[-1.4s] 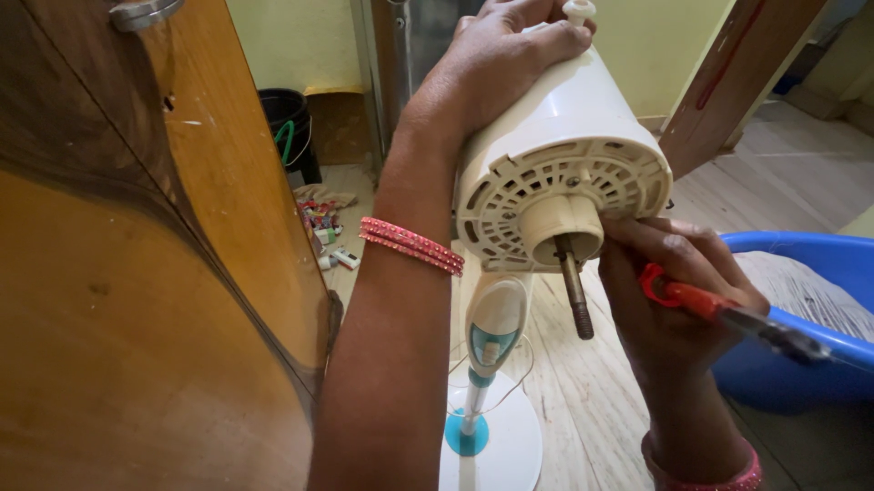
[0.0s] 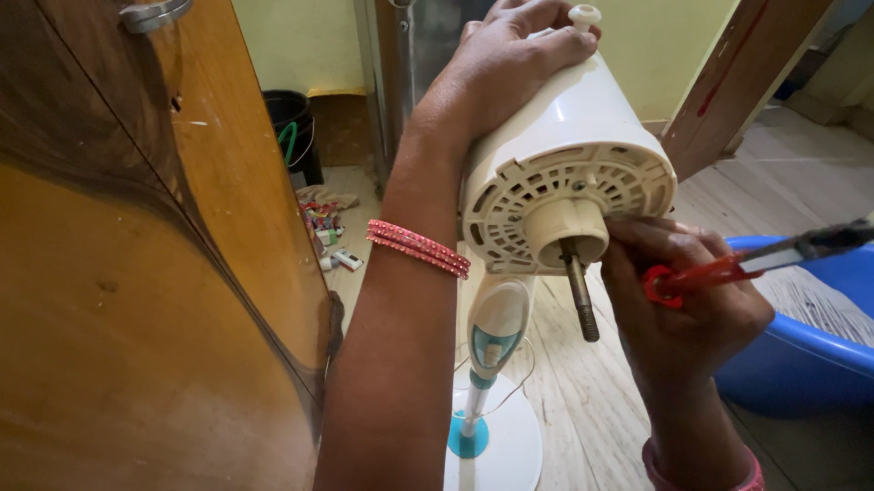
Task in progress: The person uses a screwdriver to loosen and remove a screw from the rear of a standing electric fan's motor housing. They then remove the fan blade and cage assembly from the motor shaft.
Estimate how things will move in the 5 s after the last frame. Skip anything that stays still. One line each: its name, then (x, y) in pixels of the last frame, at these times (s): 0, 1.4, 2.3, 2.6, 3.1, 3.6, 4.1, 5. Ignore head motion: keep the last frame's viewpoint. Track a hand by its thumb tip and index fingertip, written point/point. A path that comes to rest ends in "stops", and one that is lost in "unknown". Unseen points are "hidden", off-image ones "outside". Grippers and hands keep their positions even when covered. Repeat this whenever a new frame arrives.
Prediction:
red-handled screwdriver: (724, 270) (705, 277) (718, 285) (729, 263) (728, 252) (736, 233) (738, 230) (738, 254)
left hand: (581, 44)/(583, 23) (584, 43)/(586, 18) (584, 45)/(583, 21) (583, 43)/(583, 16) (582, 45)/(583, 24) (583, 44)/(582, 23) (595, 32)/(574, 34) (588, 4)/(578, 45)

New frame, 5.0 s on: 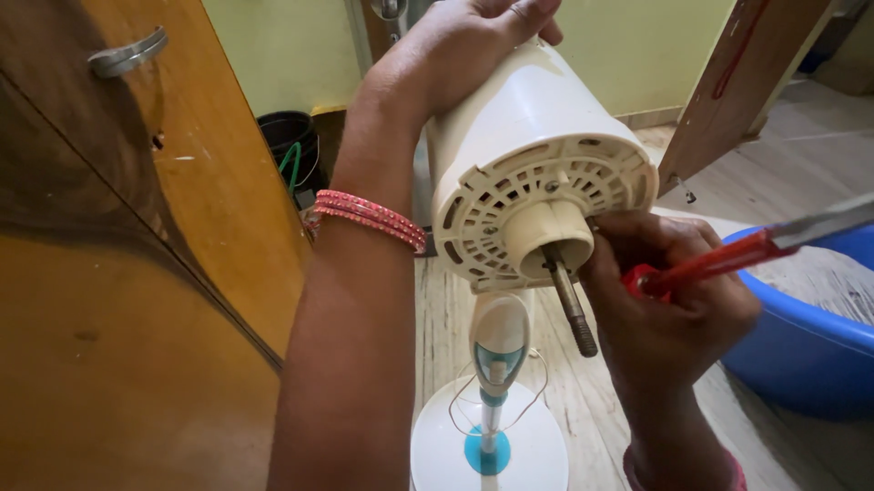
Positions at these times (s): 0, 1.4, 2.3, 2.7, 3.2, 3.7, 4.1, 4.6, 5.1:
red-handled screwdriver: (731, 256) (729, 306) (715, 298) (712, 290) (708, 291) (716, 280) (694, 298) stops
left hand: outside/(549, 40) (559, 33)/(552, 33) (560, 32)/(549, 22) (557, 34)/(544, 20) (558, 33)/(542, 18) (553, 38)/(543, 23) stops

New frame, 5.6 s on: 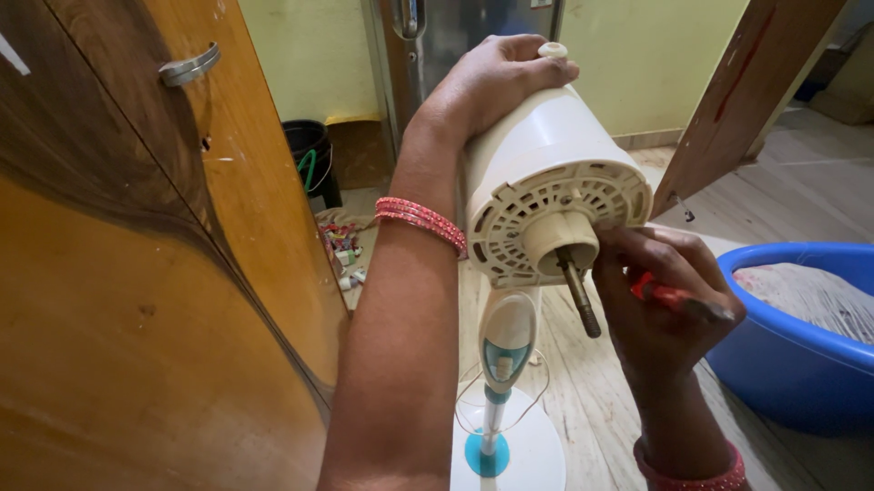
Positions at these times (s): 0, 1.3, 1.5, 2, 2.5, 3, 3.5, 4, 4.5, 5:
red-handled screwdriver: (676, 299) (675, 280) (670, 287) (669, 285) (709, 238) (709, 222) (710, 214) (710, 231) (703, 225) (734, 257)
right hand: (605, 245)/(618, 233) (596, 234)/(616, 232) (600, 237)/(616, 237) (595, 239)/(615, 233) (606, 240)/(624, 227) (602, 234)/(630, 199) (604, 231)/(638, 200) (601, 241)/(633, 206) (596, 234)/(634, 208) (673, 266)/(681, 241)

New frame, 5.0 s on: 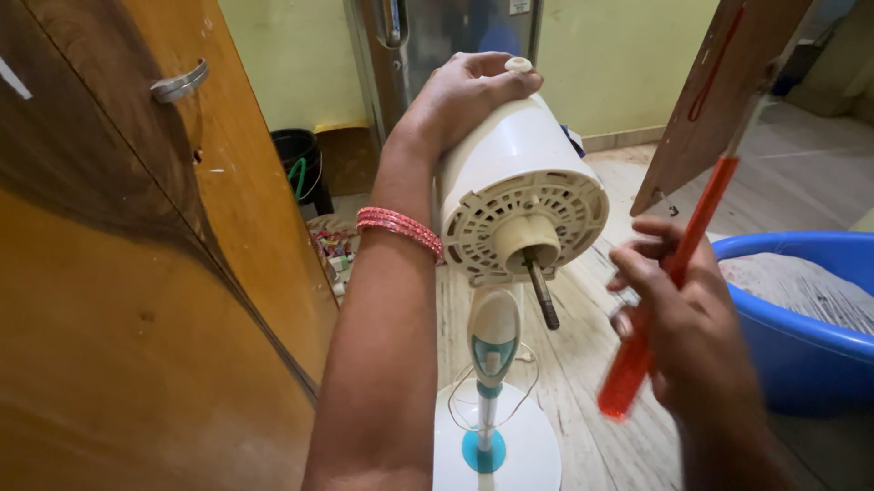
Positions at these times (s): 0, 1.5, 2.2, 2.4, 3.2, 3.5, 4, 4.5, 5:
red-handled screwdriver: (687, 248) (610, 368) (597, 424) (589, 447) (591, 436) (590, 438) (601, 429) (611, 424) (600, 430)
left hand: (535, 80)/(526, 69) (538, 87)/(528, 75) (513, 448)/(535, 488) outside outside outside outside outside outside
right hand: (631, 259)/(641, 235) (640, 380)/(608, 389) (606, 353)/(583, 352) (601, 361)/(576, 357) (592, 343)/(556, 339) (596, 395)/(558, 360) (636, 463)/(599, 423) (649, 442)/(602, 414) (626, 453)/(590, 426)

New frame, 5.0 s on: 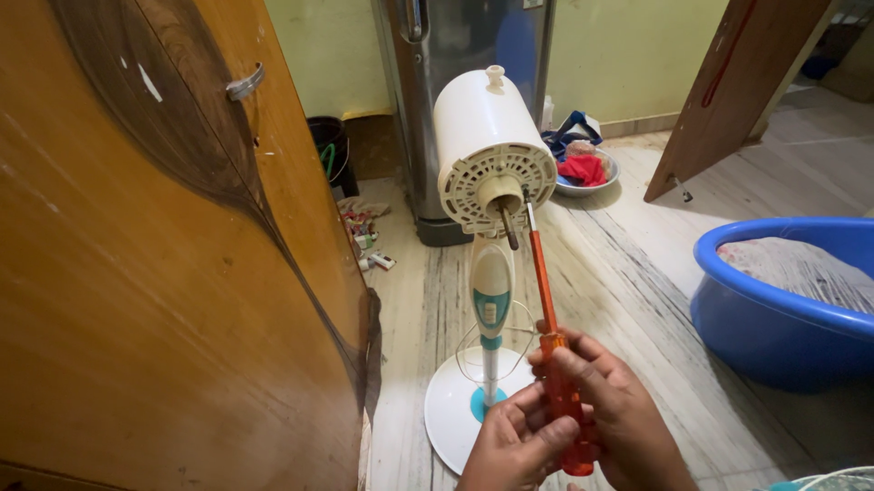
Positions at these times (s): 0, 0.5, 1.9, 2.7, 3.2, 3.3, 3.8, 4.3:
red-handled screwdriver: (553, 337) (548, 337) (553, 337) (552, 329) (549, 330) (550, 328) (547, 331) (540, 325)
left hand: (570, 419)/(577, 389) (581, 434)/(576, 403) (593, 416)/(562, 380) (585, 420)/(549, 380) (558, 425)/(568, 397) (562, 427)/(568, 400) (557, 410)/(578, 400) (568, 416)/(557, 392)
right hand: (568, 349)/(550, 338) (556, 344)/(547, 331) (551, 320)/(525, 301) (546, 305)/(528, 287) (553, 293)/(517, 281) (552, 293)/(522, 280) (542, 290)/(516, 273) (541, 276)/(524, 273)

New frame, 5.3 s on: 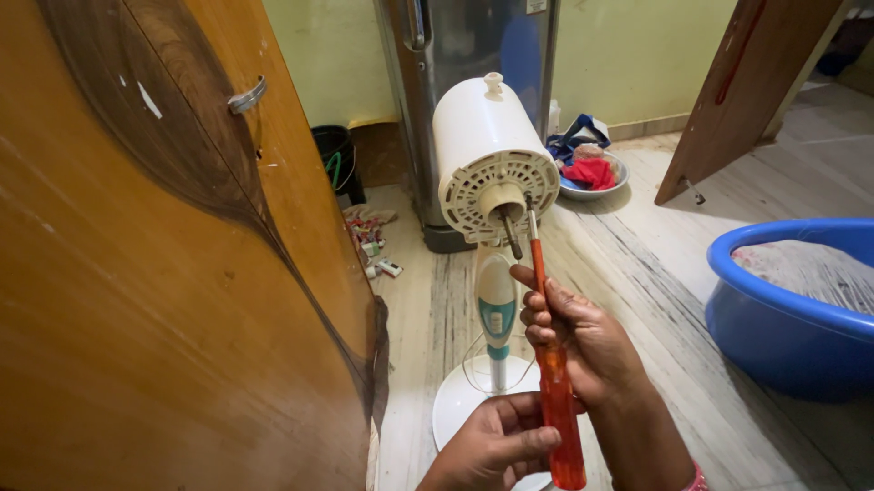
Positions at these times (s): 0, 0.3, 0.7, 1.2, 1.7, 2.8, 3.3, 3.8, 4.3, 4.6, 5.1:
red-handled screwdriver: (549, 345) (548, 344) (553, 344) (552, 348) (549, 343) (560, 347) (576, 348) (567, 350) (565, 353) (566, 345) (575, 346)
left hand: (556, 429)/(573, 407) (574, 437)/(561, 413) (570, 435)/(578, 421) (551, 428)/(580, 412) (580, 424)/(570, 397) (591, 429)/(564, 411) (593, 428)/(614, 422) (576, 422)/(616, 427) (580, 414)/(606, 408) (586, 426)/(593, 398) (582, 417)/(612, 395)
right hand: (553, 278)/(515, 271) (545, 281)/(519, 274) (555, 272)/(522, 265) (554, 265)/(520, 256) (547, 276)/(516, 263) (552, 263)/(522, 258) (560, 254)/(526, 251) (558, 246)/(524, 252) (543, 264)/(517, 264) (547, 259)/(519, 259) (559, 249)/(520, 244)

